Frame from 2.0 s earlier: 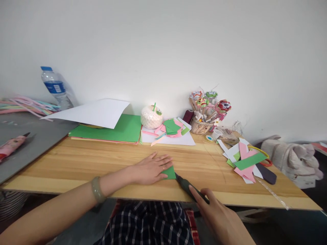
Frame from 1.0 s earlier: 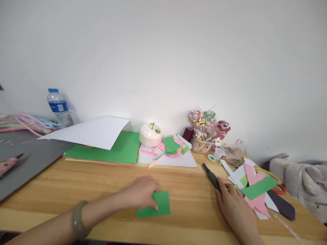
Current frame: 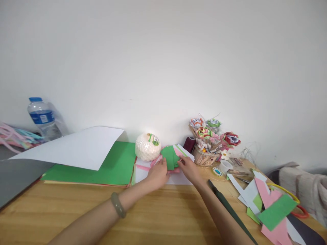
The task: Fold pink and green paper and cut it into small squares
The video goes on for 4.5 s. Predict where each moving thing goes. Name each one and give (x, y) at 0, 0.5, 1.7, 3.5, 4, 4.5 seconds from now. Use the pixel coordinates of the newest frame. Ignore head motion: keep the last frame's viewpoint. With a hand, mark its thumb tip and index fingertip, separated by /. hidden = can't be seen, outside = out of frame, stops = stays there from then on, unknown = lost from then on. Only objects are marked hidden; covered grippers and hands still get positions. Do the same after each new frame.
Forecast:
large green paper sheet: (101, 170) (101, 170) (105, 168) hidden hidden outside
left hand: (168, 174)/(165, 159) (153, 185)/(157, 173) (101, 183)/(109, 170) (84, 169)/(88, 170) (97, 222)/(110, 208) outside
right hand: (176, 161)/(177, 156) (173, 168)/(170, 159) (138, 178)/(136, 175) unknown

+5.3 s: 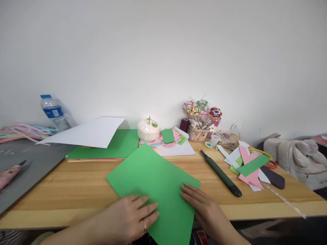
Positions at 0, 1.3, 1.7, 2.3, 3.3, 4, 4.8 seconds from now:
large green paper sheet: (156, 187) (154, 173) (153, 174) (153, 172) stops
left hand: (147, 228)/(158, 214) (154, 164)/(159, 161) (151, 163)/(158, 159) (150, 163)/(156, 159) (150, 162)/(155, 159) (150, 160)/(155, 158) (146, 161)/(154, 158)

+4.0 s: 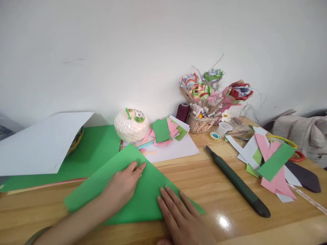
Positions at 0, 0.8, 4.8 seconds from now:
left hand: (136, 173)/(144, 164) (131, 174)/(143, 164) (143, 191)/(146, 169)
right hand: outside/(159, 199) (154, 240)/(158, 200) outside/(179, 210)

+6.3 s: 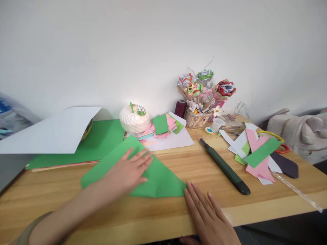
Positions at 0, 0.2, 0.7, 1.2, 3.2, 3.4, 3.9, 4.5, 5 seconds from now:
large green paper sheet: (143, 175) (136, 171) (133, 176) (131, 177) outside outside (154, 200) (157, 179) (155, 172)
left hand: (152, 181)/(156, 162) outside/(197, 197) (134, 238)/(123, 195) outside/(96, 203) outside outside/(97, 230) (116, 193)/(129, 195) (121, 191)/(116, 200) (126, 183)/(114, 190)
right hand: (184, 226)/(184, 192) (197, 218)/(185, 194) (191, 216)/(184, 192) (160, 243)/(166, 194) unknown

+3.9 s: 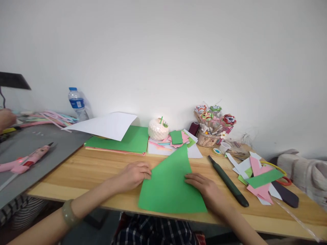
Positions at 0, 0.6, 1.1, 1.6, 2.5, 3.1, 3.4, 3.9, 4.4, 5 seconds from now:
large green paper sheet: (171, 187) (174, 174) (172, 169) (172, 170) (174, 171) (178, 171) (177, 171) (187, 176) (177, 176) (176, 177)
left hand: (146, 174)/(153, 179) (147, 175)/(142, 182) (149, 173)/(140, 176) (148, 174)/(142, 174) (148, 173)/(164, 173) (159, 181)/(169, 182) (151, 181)/(166, 183) (157, 187)/(163, 188) (165, 215)/(174, 193) (134, 213)/(147, 192)
right hand: (197, 185)/(185, 182) (192, 187)/(189, 189) (188, 180)/(195, 189) (188, 179)/(196, 186) (188, 181)/(190, 168) (168, 200)/(173, 181) (173, 212)/(179, 187) (192, 221)/(196, 191) stops

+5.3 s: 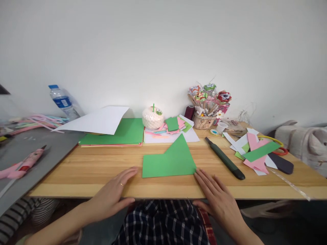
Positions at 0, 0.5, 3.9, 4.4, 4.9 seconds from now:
large green paper sheet: (172, 162) (173, 163) (151, 155) stops
left hand: (131, 195)/(137, 172) (164, 162)/(162, 150) (162, 169)/(161, 152) unknown
right hand: (193, 201)/(194, 175) (219, 163)/(224, 153) unknown

